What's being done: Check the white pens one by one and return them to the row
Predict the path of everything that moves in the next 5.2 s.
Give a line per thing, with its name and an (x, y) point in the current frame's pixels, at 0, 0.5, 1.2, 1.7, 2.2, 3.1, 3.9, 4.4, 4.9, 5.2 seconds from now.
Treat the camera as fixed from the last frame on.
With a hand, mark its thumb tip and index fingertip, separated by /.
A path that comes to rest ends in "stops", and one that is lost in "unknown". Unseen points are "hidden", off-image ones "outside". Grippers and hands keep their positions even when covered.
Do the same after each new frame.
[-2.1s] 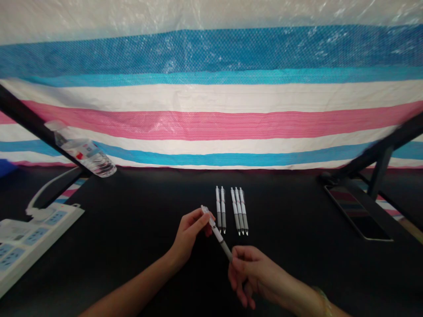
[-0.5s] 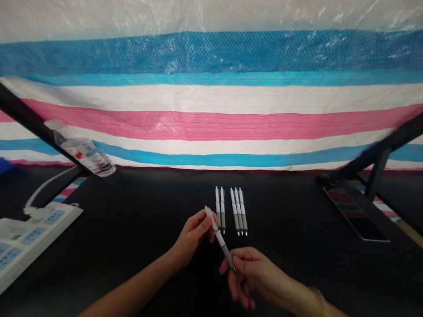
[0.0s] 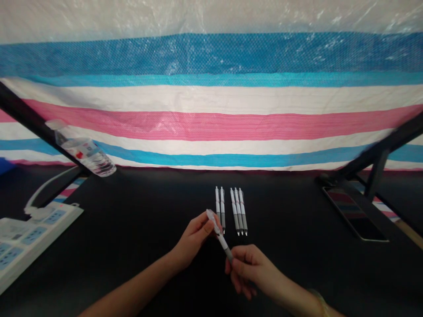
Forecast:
white pen with gray grip: (221, 238) (221, 234) (218, 237) (216, 232) (212, 226) (216, 210) stops
white pen with gray grip: (235, 211) (235, 211) (235, 211) (235, 211) (235, 211) (234, 207) (260, 220) (231, 240) (224, 248) (225, 251)
left hand: (215, 220)/(219, 229) (223, 225)/(218, 201) (221, 222)/(216, 204) (218, 218)/(212, 199) (214, 211)/(208, 195) (214, 221)/(212, 209) (211, 221)/(210, 221) (214, 237)/(210, 252) (207, 239)/(202, 258) (202, 240)/(200, 255)
right hand: (226, 259)/(227, 274) (232, 258)/(217, 259) (231, 264)/(218, 257) (231, 266)/(219, 258) (231, 268)/(219, 255) (239, 239)/(227, 233) (274, 231)/(280, 233) (261, 240)/(255, 238) (242, 254)/(233, 252) (247, 260)/(238, 259)

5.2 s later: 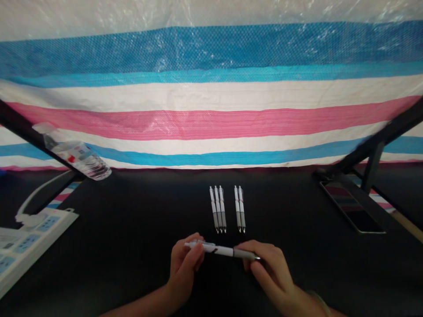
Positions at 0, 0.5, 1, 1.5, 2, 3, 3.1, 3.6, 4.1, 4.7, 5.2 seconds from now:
white pen with gray grip: (223, 251) (221, 246) (221, 245) (221, 239) (220, 237) (219, 241) (220, 243) (215, 246) (216, 245) (212, 234) (212, 237)
left hand: (200, 240)/(199, 256) (199, 238)/(197, 254) (198, 237)/(198, 257) (197, 233)/(197, 253) (194, 230)/(194, 250) (196, 236)/(197, 256) (196, 235)/(197, 255) (193, 233)/(189, 252) (198, 230)/(192, 252) (218, 231)/(214, 213) (217, 228)/(209, 205)
right hand: (246, 259)/(237, 258) (250, 246)/(253, 268) (252, 240)/(253, 273) (252, 238)/(250, 248) (272, 236)/(271, 239) (244, 252)/(242, 244) (247, 248)/(245, 244) (242, 254)/(236, 263) (236, 254)/(248, 277) (226, 266)/(227, 268) (230, 264)/(226, 260)

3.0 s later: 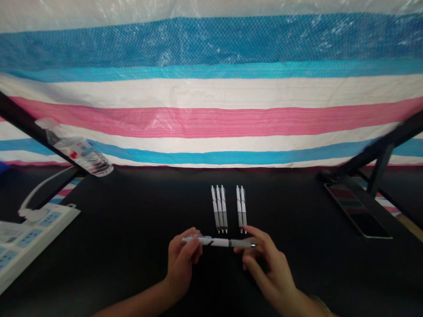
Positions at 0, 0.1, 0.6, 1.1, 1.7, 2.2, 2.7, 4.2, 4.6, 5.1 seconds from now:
white pen with gray grip: (221, 242) (221, 244) (217, 247) (217, 246) (214, 234) (213, 237) (208, 228) (212, 209) stops
white pen with gray grip: (239, 209) (239, 209) (239, 209) (239, 209) (239, 209) (239, 209) (239, 209) (239, 209) (242, 213) (254, 227)
left hand: (197, 236)/(198, 256) (197, 235)/(198, 255) (194, 233)/(190, 252) (199, 230)/(192, 252) (219, 231)/(216, 213) (219, 229)/(211, 205) (211, 219)/(200, 196) (210, 221)/(209, 207) (208, 224)/(208, 214) (221, 246)/(219, 253)
right hand: (246, 254)/(244, 246) (249, 250)/(247, 246) (244, 256)/(238, 265) (237, 256)/(249, 280) (228, 268)/(228, 269) (231, 265)/(227, 261) (232, 264)/(228, 261) (243, 237)/(230, 230) (240, 240)/(233, 240) (280, 222)/(285, 231)

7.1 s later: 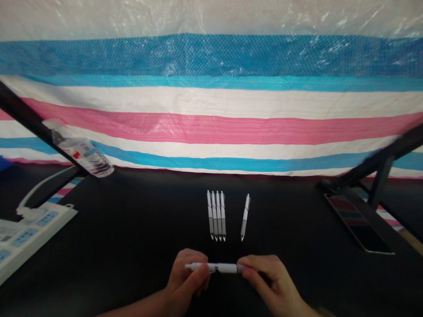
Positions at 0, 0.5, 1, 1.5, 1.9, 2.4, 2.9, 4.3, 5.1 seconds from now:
white pen with gray grip: (225, 268) (220, 263) (220, 261) (219, 258) (220, 254) (218, 251) (219, 250) (218, 257) (218, 259)
left hand: (204, 262)/(202, 295) (197, 256)/(196, 288) (197, 253)/(202, 282) (196, 252)/(202, 280) (197, 247)/(200, 275) (195, 242)/(197, 272) (194, 240)/(196, 270) (199, 247)/(201, 273) (201, 248)/(203, 270)
right hand: (239, 269)/(234, 277) (248, 266)/(249, 284) (250, 257)/(249, 279) (248, 260)/(250, 269) (250, 255)/(253, 258) (270, 250)/(270, 252) (267, 252)/(267, 253) (244, 264)/(239, 253) (238, 268)/(248, 298)

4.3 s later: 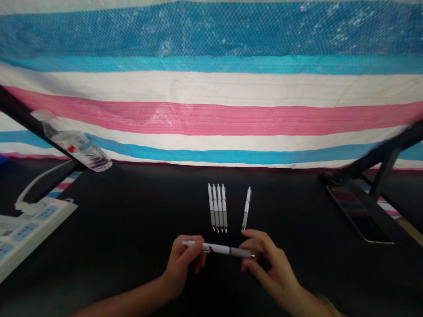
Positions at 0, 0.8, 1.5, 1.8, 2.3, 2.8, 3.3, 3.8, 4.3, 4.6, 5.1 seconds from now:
white pen with gray grip: (220, 249) (221, 251) (206, 234) (206, 236) (205, 229) (205, 226) (202, 222) (199, 217) (206, 210) (208, 213) (210, 209)
left hand: (202, 240)/(203, 264) (203, 241)/(205, 261) (211, 219)/(201, 194) (212, 221)/(207, 201) (209, 216)/(201, 195) (208, 212)/(203, 195) (206, 207)/(200, 191) (203, 202)/(197, 185) (205, 207)/(201, 189) (205, 212)/(207, 200) (206, 217)/(209, 202)
right hand: (246, 255)/(241, 245) (241, 259)/(250, 287) (234, 257)/(226, 261) (234, 260)/(226, 265) (232, 260)/(226, 263) (231, 260)/(225, 265) (231, 261)/(225, 267) (230, 262)/(225, 266) (231, 258)/(225, 263) (245, 239)/(237, 235) (255, 236)/(236, 222)

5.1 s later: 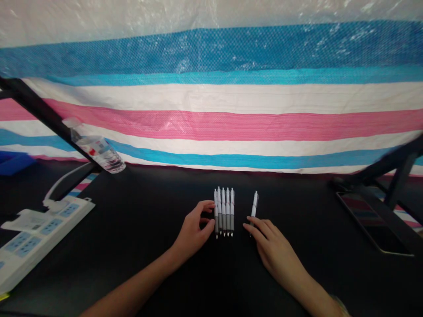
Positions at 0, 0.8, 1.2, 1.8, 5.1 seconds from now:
white pen with gray grip: (253, 213) (253, 219) (270, 221) (263, 233) (229, 246)
left hand: (214, 220)/(216, 204) (216, 220)/(215, 206) (216, 221)/(216, 208) (216, 224)/(219, 210) (207, 245)/(206, 269)
right hand: (263, 240)/(243, 226) (255, 242)/(244, 241) (274, 234)/(272, 232) (281, 231)/(288, 237) (278, 246)/(275, 247)

